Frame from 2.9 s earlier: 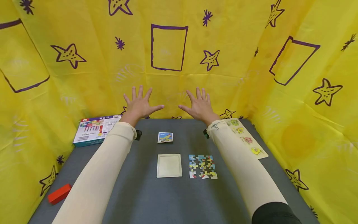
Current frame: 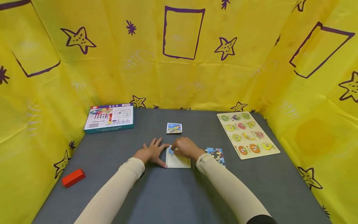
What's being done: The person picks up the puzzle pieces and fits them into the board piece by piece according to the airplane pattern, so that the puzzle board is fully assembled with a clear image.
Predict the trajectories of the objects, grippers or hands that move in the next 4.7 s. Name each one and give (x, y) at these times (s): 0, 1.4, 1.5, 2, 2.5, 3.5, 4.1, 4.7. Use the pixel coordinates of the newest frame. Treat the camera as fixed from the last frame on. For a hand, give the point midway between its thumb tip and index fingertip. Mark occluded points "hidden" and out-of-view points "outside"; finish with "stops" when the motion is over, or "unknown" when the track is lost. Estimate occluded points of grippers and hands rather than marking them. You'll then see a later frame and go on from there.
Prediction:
blue sky edge puzzle piece: (210, 150) (209, 149) (209, 149) (200, 146) (178, 149) stops
right hand: (171, 153) (208, 150) (208, 151) (199, 147) (179, 149) (178, 150) (209, 150) (214, 151)

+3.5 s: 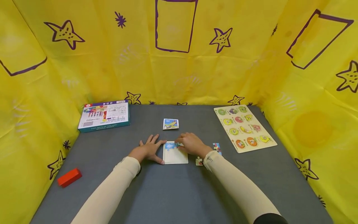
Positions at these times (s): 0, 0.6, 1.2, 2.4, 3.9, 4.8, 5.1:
blue corner puzzle piece with red airplane tail: (216, 146) (216, 146) (216, 146) (183, 145) stops
blue and yellow airplane nose puzzle piece: (200, 153) (200, 153) (200, 153) hidden (199, 153) (195, 150) (180, 152)
right hand: (176, 146) (207, 146) (212, 146) (182, 147) (197, 154) (193, 152) (179, 152)

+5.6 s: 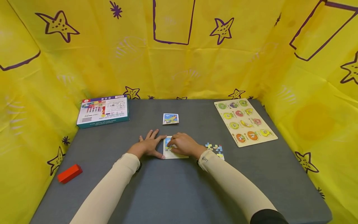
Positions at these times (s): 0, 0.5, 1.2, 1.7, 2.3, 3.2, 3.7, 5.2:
yellow airplane body puzzle piece: hidden hidden hidden hidden (210, 147) (209, 147) (208, 147) (177, 146)
right hand: (167, 149) (167, 149) (167, 148) (185, 144) (207, 147) (208, 148) (206, 147) (178, 145)

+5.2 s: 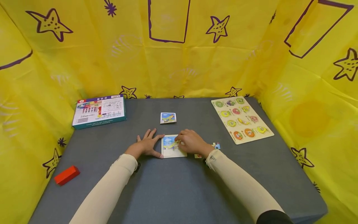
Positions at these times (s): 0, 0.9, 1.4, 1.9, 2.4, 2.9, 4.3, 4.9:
blue and yellow edge puzzle piece: (216, 146) (217, 146) (215, 145) (207, 142) (183, 144) (180, 145) stops
right hand: (176, 144) (217, 146) (216, 147) (207, 143) (183, 144) (178, 147) (193, 154) (193, 155)

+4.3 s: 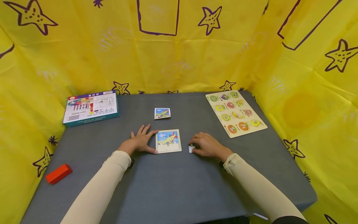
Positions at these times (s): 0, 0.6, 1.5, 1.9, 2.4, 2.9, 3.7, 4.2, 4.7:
white and red corner puzzle piece: (192, 149) (192, 149) (176, 146) (162, 148) stops
red, yellow and white edge puzzle piece: (204, 149) (204, 149) (204, 149) (204, 149) (204, 149) (204, 149) (203, 148) (200, 148) (180, 146)
right hand: (188, 149) (188, 150) (172, 148) (159, 149) (158, 149) (159, 151) (200, 148) (199, 149) (178, 146)

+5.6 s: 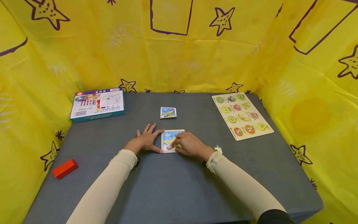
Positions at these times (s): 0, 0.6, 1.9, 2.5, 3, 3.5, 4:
yellow and white corner puzzle piece: (219, 150) hidden (193, 146) (181, 146) (181, 148) stops
right hand: (172, 149) (201, 147) (189, 147) (176, 149) stops

